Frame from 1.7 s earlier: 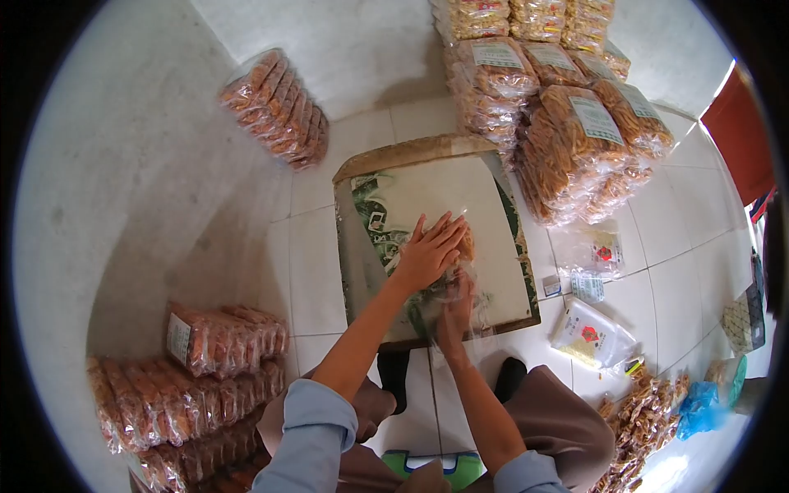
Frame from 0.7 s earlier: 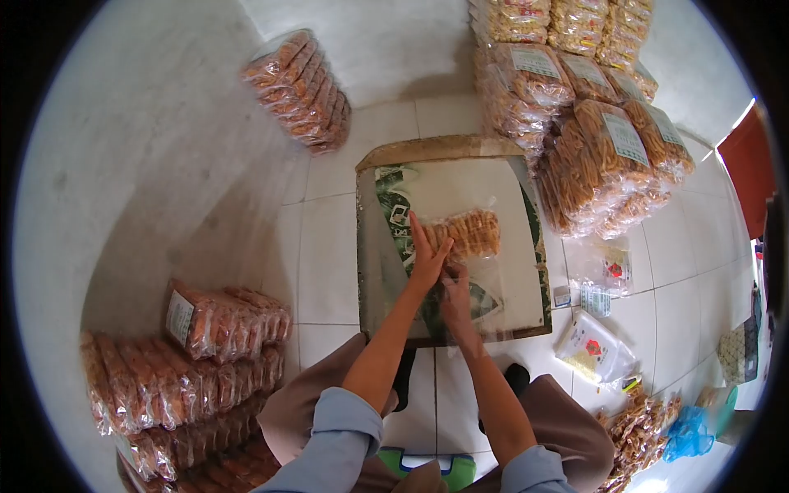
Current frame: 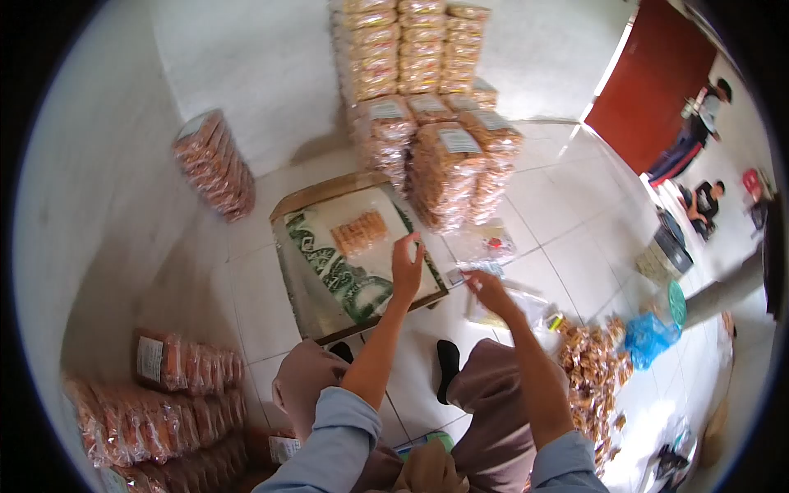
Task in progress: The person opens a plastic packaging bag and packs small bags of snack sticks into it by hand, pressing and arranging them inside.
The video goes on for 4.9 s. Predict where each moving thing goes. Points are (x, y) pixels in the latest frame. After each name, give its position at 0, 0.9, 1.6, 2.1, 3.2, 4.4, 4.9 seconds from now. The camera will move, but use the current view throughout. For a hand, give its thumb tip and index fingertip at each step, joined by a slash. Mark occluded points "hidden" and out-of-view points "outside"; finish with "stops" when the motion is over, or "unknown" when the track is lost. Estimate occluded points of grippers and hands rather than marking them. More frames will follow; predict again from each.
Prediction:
bunch of small snack stick packets: hidden (549, 363) (553, 340) (537, 341) (537, 328) (490, 239) (358, 255)
left hand: (422, 245)/(410, 232) (543, 325)/(542, 324) (549, 333)/(546, 332) (547, 341)/(543, 344) (546, 323)/(541, 316) (462, 227)/(482, 225) (343, 258)/(341, 246)
right hand: (465, 284)/(461, 276) (546, 364)/(555, 360) (556, 344)/(556, 344) (557, 347)/(561, 343) (566, 353)/(574, 352) (488, 256)/(503, 228) (360, 280)/(366, 239)

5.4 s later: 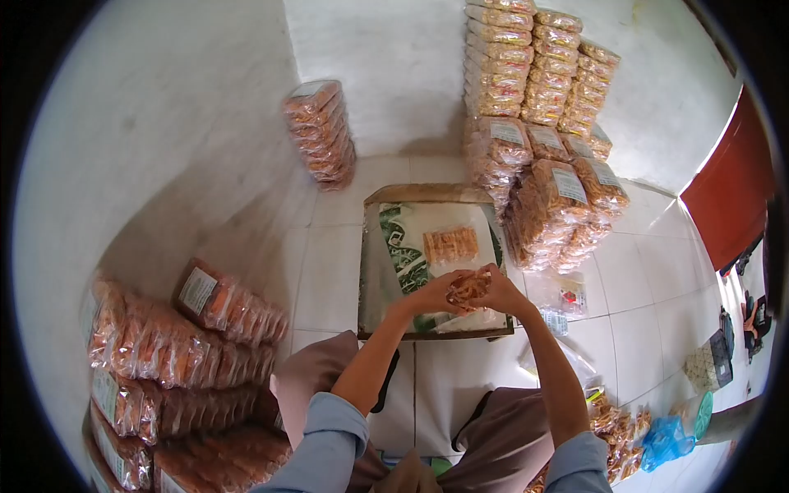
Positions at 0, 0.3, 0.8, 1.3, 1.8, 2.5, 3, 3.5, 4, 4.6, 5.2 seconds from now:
bunch of small snack stick packets: (469, 290) (462, 282) (463, 291) (488, 280) (522, 293) (465, 323) (467, 320) (457, 302) (446, 290) (437, 268) (435, 265)
left hand: (466, 316)/(471, 271) (465, 289)/(465, 277) (462, 296)/(463, 286) (481, 293)/(488, 272) (460, 302)/(447, 264) (467, 313)/(476, 294) (473, 313)/(482, 295) (447, 277)/(430, 267) (434, 275)/(426, 264) (432, 273)/(421, 260) (433, 273)/(420, 262)
right hand: (466, 302)/(478, 274) (470, 284)/(491, 267) (459, 302)/(472, 286) (479, 294)/(501, 271) (507, 299)/(536, 288) (456, 330)/(472, 313) (457, 334)/(476, 313) (447, 316)/(467, 297) (441, 306)/(450, 281) (438, 294)/(438, 269) (437, 288)/(446, 264)

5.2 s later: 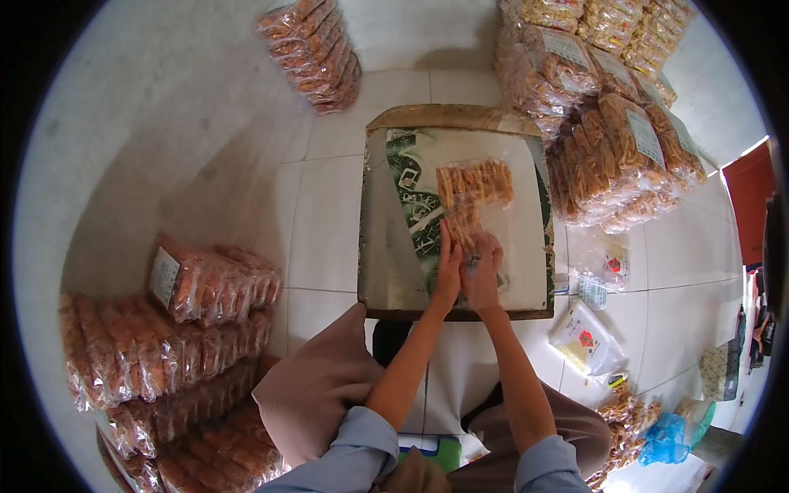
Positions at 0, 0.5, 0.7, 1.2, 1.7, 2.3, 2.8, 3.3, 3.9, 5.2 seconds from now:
bunch of small snack stick packets: hidden hidden hidden hidden (626, 448) (609, 407) (606, 391) (611, 386) (613, 391) (607, 365)
left hand: (460, 239)/(442, 217) (464, 243)/(439, 218) (460, 241)/(436, 219) (647, 334)/(655, 300) (633, 411)/(638, 396) (610, 395)/(609, 389) (618, 386)/(618, 375) (623, 370)/(623, 369) (623, 377)/(622, 374) (613, 369)/(612, 356)
right hand: (463, 256)/(479, 226) (466, 248)/(482, 224) (470, 270)/(496, 239) (606, 375)/(615, 358) (623, 448)/(624, 444) (600, 408)/(609, 415) (615, 412)/(618, 410) (614, 410)/(620, 414) (608, 398)/(613, 395) (589, 397)/(594, 401)

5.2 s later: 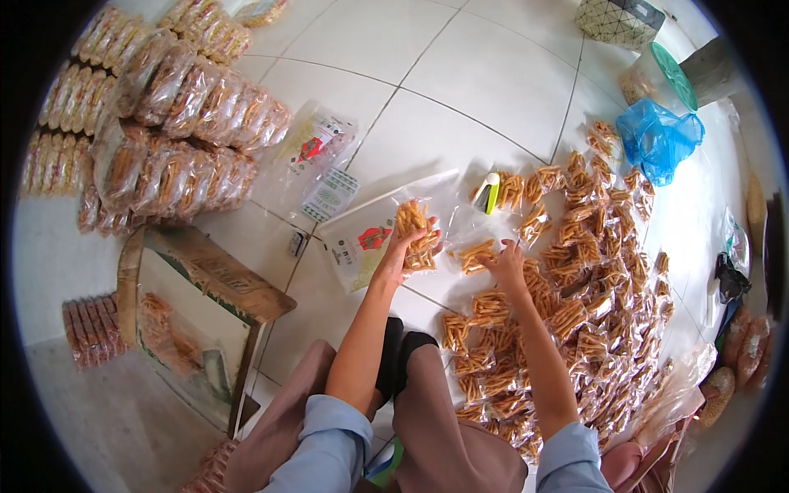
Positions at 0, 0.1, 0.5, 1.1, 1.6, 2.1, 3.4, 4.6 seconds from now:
bunch of small snack stick packets: (415, 234) (414, 236) (413, 245) (215, 418) (136, 431) (165, 434) (193, 423) (183, 420)
left hand: (425, 229)/(420, 208) (421, 232)/(412, 205) (404, 224)/(411, 208) (158, 400)/(184, 321) (117, 430)/(108, 396) (144, 416)/(149, 394) (167, 410)/(178, 389) (169, 423)/(175, 395)
right hand: (481, 253)/(498, 244) (474, 261)/(492, 250) (507, 249)/(519, 235) (202, 432)/(194, 386) (141, 430)/(129, 404) (186, 454)/(146, 431) (178, 416)/(164, 402) (197, 433)/(177, 401)

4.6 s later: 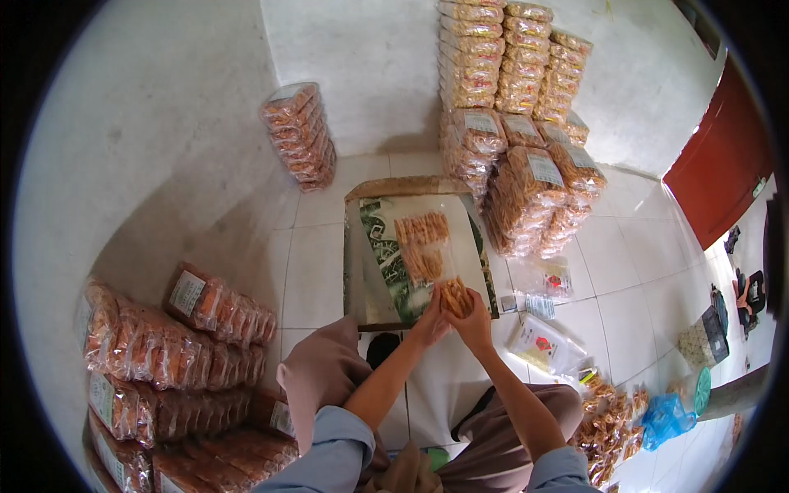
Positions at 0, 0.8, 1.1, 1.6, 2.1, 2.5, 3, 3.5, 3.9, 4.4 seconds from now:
bunch of small snack stick packets: (455, 298) (517, 288) (445, 336) (448, 301) (453, 296) (441, 280) (444, 283) (440, 271) (440, 265) (441, 256)
left hand: (434, 283)/(460, 283) (441, 274)/(424, 239) (442, 300)/(455, 272) (451, 284)/(462, 272) (451, 284)/(463, 270) (426, 254)/(423, 240) (426, 259)/(428, 245) stops
right hand: (445, 312)/(467, 289) (506, 295)/(534, 286) (440, 343)/(459, 327) (440, 302)/(463, 294) (441, 293)/(458, 285) (438, 284)/(451, 269) (438, 289)/(456, 279) (433, 273)/(447, 267) (432, 276)/(445, 258) (433, 271)/(441, 251)

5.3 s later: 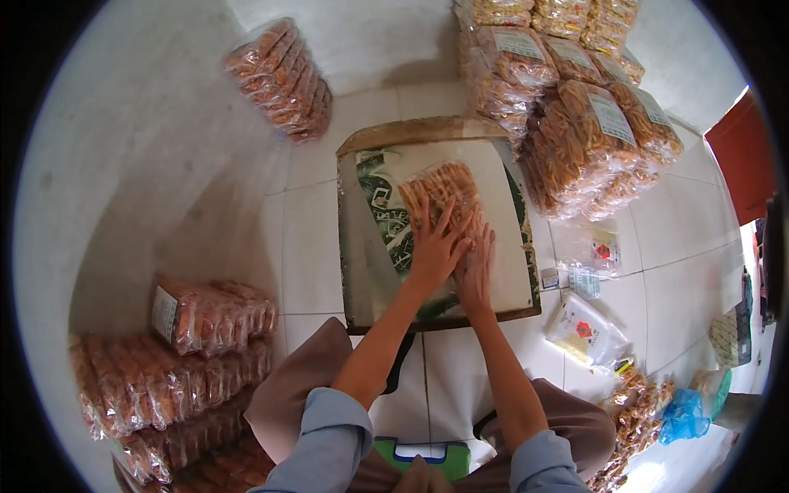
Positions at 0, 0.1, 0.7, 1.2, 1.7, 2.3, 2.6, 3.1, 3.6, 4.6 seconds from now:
small snack stick packet: hidden hidden hidden hidden (624, 400) (626, 396) (651, 390) (647, 343) (519, 313) (471, 273)
left hand: (468, 240)/(473, 216) (468, 240)/(472, 215) (471, 243)/(477, 216) (646, 359)/(652, 349) (614, 393)/(614, 388) (625, 397)/(626, 388) (656, 380)/(653, 370) (621, 324)/(617, 294) (473, 306)/(443, 268) (429, 220)/(415, 197)
right hand: (464, 253)/(475, 228) (467, 267)/(482, 247) (483, 295)/(480, 274) (655, 379)/(658, 369) (607, 416)/(611, 412) (624, 399)/(628, 398) (653, 394)/(655, 384) (649, 348)/(650, 326) (522, 314)/(523, 311) (473, 292)/(480, 272)

